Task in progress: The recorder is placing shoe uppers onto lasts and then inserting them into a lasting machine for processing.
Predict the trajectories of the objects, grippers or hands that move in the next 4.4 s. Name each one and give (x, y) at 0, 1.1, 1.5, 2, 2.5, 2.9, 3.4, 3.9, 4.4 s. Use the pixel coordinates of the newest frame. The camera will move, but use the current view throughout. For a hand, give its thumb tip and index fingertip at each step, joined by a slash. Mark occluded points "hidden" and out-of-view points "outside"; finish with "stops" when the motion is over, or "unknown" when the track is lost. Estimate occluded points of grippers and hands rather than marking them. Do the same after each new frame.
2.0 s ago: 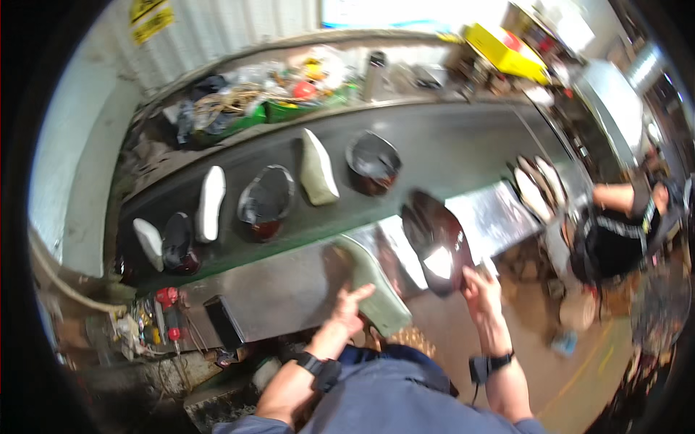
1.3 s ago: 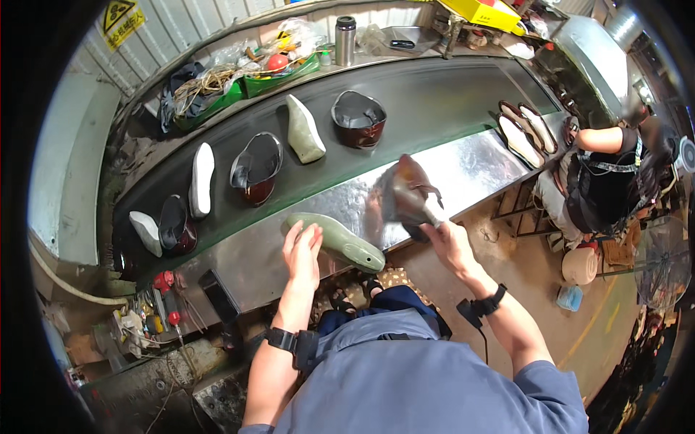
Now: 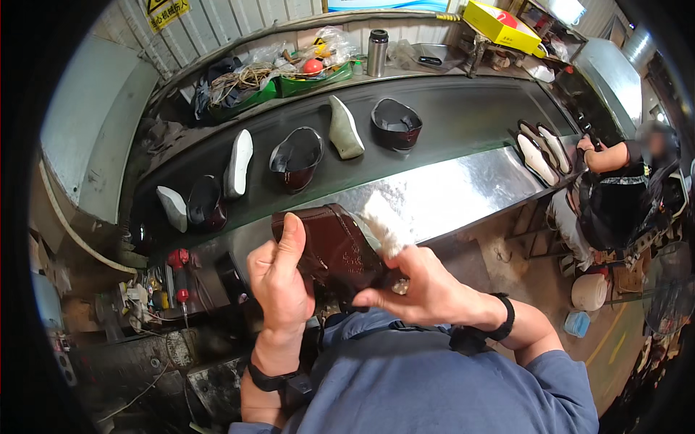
burgundy leather shoe upper: (331, 252) (358, 242) (341, 229) (340, 237) (261, 316) outside outside outside outside
green shoe last: hidden (317, 215) (370, 249) (367, 258) (312, 333) outside outside outside outside
left hand: (288, 216)/(316, 233) (318, 214)/(333, 219) (309, 202)/(307, 211) (323, 218)/(304, 227) (232, 280)/(229, 291) outside outside outside outside
right hand: (362, 301)/(375, 260) (409, 298)/(402, 287) (371, 275)/(378, 236) (378, 284)/(372, 251) (282, 289)/(288, 287) (204, 419)/(197, 407) outside outside outside

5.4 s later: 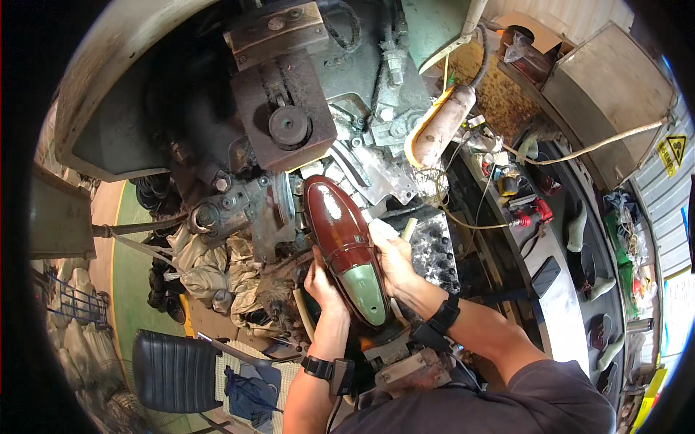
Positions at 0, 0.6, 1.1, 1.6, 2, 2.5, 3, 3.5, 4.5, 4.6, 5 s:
burgundy leather shoe upper: (608, 373) (608, 373) (608, 373) (608, 373) (608, 373) (608, 373) (608, 373) (608, 373) (623, 380) (624, 376) (610, 396)
green shoe last: (610, 353) (610, 353) (610, 353) (610, 353) (610, 353) (610, 353) (610, 353) (610, 353) (610, 361) (612, 357) (605, 380)
burgundy shoe on green last: hidden hidden hidden (357, 326) (314, 404) (509, 390) (570, 370) (583, 365) (579, 433) stops
left hand: (313, 249)/(329, 246) (316, 261)/(343, 245) (316, 257)/(342, 242) (370, 331)/(353, 321) (313, 384)/(289, 370) (473, 291)/(489, 299) (577, 327)/(573, 331) (589, 328)/(583, 330) (532, 328)/(527, 324) (534, 327)/(528, 324) (563, 362)/(559, 357)
right hand: (372, 228)/(367, 225) (373, 226)/(342, 245) (372, 238)/(350, 246) (404, 247)/(397, 252) (430, 334)/(422, 314) outside/(561, 389) (581, 414)/(608, 375) (591, 388)/(592, 376) (606, 371)/(603, 379) (602, 367)/(603, 374) (581, 391)/(587, 395)

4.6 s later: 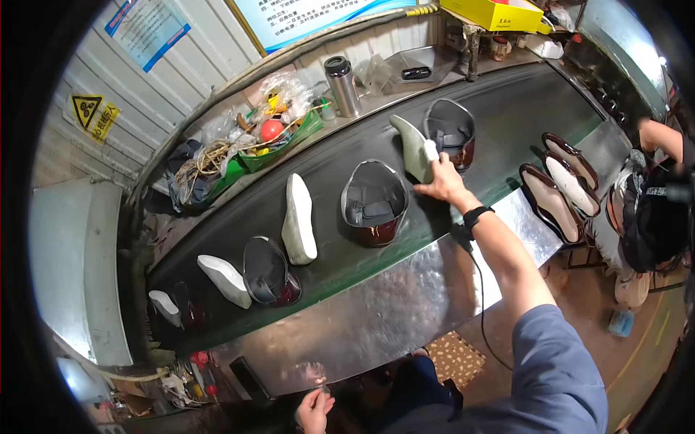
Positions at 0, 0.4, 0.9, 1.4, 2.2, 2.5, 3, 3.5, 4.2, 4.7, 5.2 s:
burgundy leather shoe upper: (450, 132) (484, 219) (448, 306) (383, 372) (273, 388) (302, 388) (355, 361) (347, 346) (316, 380) outside outside
green shoe last: (413, 149) (434, 242) (361, 364) outside outside outside outside (332, 433) outside hidden hidden
left hand: (321, 393)/(321, 389) (373, 355)/(370, 344) (378, 354)/(349, 325) (385, 354)/(400, 339) (244, 390)/(273, 360) (255, 360)/(296, 338) (327, 323)/(336, 321) (311, 307)/(313, 308) (285, 349)/(279, 351) outside outside
right hand: (428, 175)/(443, 160) (453, 274)/(469, 238) (491, 332)/(505, 321) (404, 372)/(414, 329) (302, 407)/(298, 380) (345, 419)/(344, 404) (406, 409)/(404, 405) (377, 389)/(381, 354) (351, 400)/(351, 355) outside outside

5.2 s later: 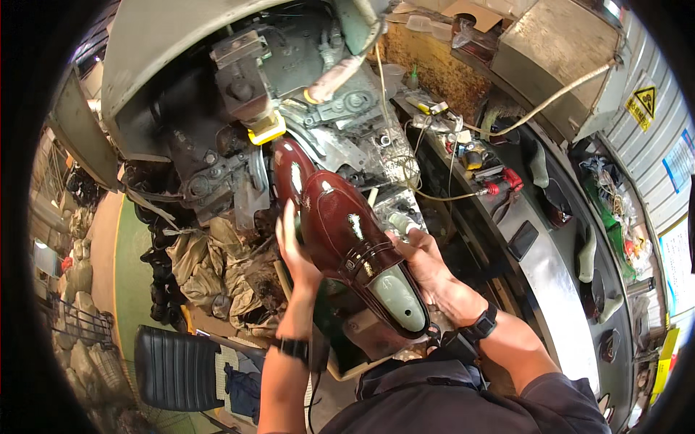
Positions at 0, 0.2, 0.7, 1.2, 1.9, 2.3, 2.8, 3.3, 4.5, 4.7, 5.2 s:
burgundy leather shoe upper: (291, 168) hidden hidden hidden hidden hidden hidden hidden hidden hidden (327, 328)
burgundy leather shoe upper: (345, 233) (306, 212) (290, 180) (296, 188) (298, 188) (299, 188) stops
green shoe last: (397, 299) (332, 259) (289, 200) (304, 211) (306, 213) (319, 219) (325, 224) (325, 225) (332, 228) stops
left hand: (326, 230)/(292, 203) (302, 265)/(294, 247) (285, 222)/(293, 222) (293, 226)/(303, 222) (291, 225)/(302, 219) (286, 220)/(306, 213) (294, 224)/(317, 215) (287, 225)/(314, 218) (294, 243)/(313, 241) (333, 321)/(325, 304) (327, 336)/(319, 318)
right hand: (390, 234)/(393, 234) (351, 217)/(354, 214) (330, 193)/(329, 192) (334, 196)/(333, 198) (337, 196)/(333, 201) (340, 198)/(331, 214) (344, 204)/(323, 223) (345, 200)/(324, 219) (343, 196)/(327, 219) (363, 203)/(356, 214) (384, 205)/(379, 214)

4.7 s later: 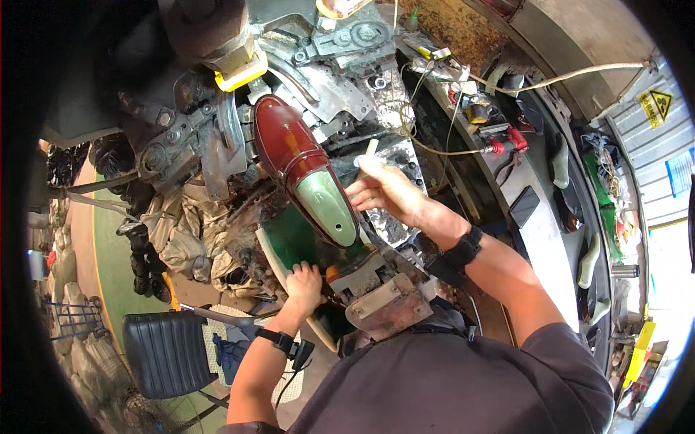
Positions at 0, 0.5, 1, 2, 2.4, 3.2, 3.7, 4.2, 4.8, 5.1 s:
burgundy leather shoe upper: hidden (321, 304) (296, 256) (572, 295) (567, 329) (575, 373) (583, 396) stops
green shoe last: hidden hidden (386, 306) (578, 296) (560, 333) (578, 371) (585, 395) stops
burgundy leather shoe upper: (589, 337) (589, 337) (589, 337) (589, 337) (589, 337) (589, 337) (597, 337) (582, 377) (550, 333) (550, 330)
green shoe last: (598, 311) (598, 311) (598, 311) (598, 311) (598, 311) (598, 311) (607, 317) (591, 353) (565, 309) (556, 292)
burgundy shoe on green last: hidden hidden hidden (582, 380) (582, 380) (582, 381) (582, 406) stops
burgundy shoe with white insole: hidden hidden hidden (585, 391) (585, 391) (578, 395) (581, 418) stops
left hand: (323, 286)/(313, 267) (321, 311)/(310, 290) (215, 197)/(239, 175) (571, 244)/(569, 251) (570, 298)/(564, 293) (545, 256)/(539, 252) (529, 261)/(518, 254) (541, 288)/(535, 286) (557, 309)/(556, 293) (552, 294)/(548, 267)
right hand: (363, 159)/(352, 169) (391, 164)/(382, 172) (402, 358)/(423, 290) (585, 322)/(584, 310) (571, 349)/(561, 348) (568, 381)/(572, 388) (593, 319)/(597, 330) (575, 357)/(583, 362) (545, 357)/(554, 361) (554, 360)/(550, 351)

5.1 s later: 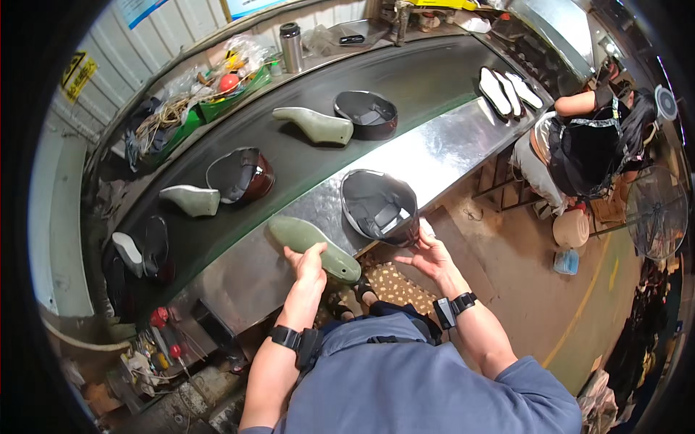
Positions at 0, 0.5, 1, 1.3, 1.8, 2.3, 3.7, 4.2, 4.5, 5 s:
burgundy leather shoe upper: (380, 207) (318, 258) (288, 259) (280, 300) (269, 263) (303, 243) (238, 411) outside outside outside
green shoe last: (315, 248) (278, 227) (278, 227) (278, 227) (309, 255) (333, 275) (290, 389) outside outside outside
left hand: (320, 245)/(287, 243) (276, 228)/(291, 231) (257, 248)/(282, 232) (238, 256)/(264, 266) (219, 254)/(258, 231) (274, 218)/(272, 221) (188, 408)/(188, 407) outside outside outside
right hand: (425, 227)/(411, 222) (368, 312)/(360, 304) (324, 281)/(317, 245) (323, 342)/(309, 299) (322, 304)/(309, 279) (344, 298)/(340, 283) (224, 398)/(223, 387) outside outside outside

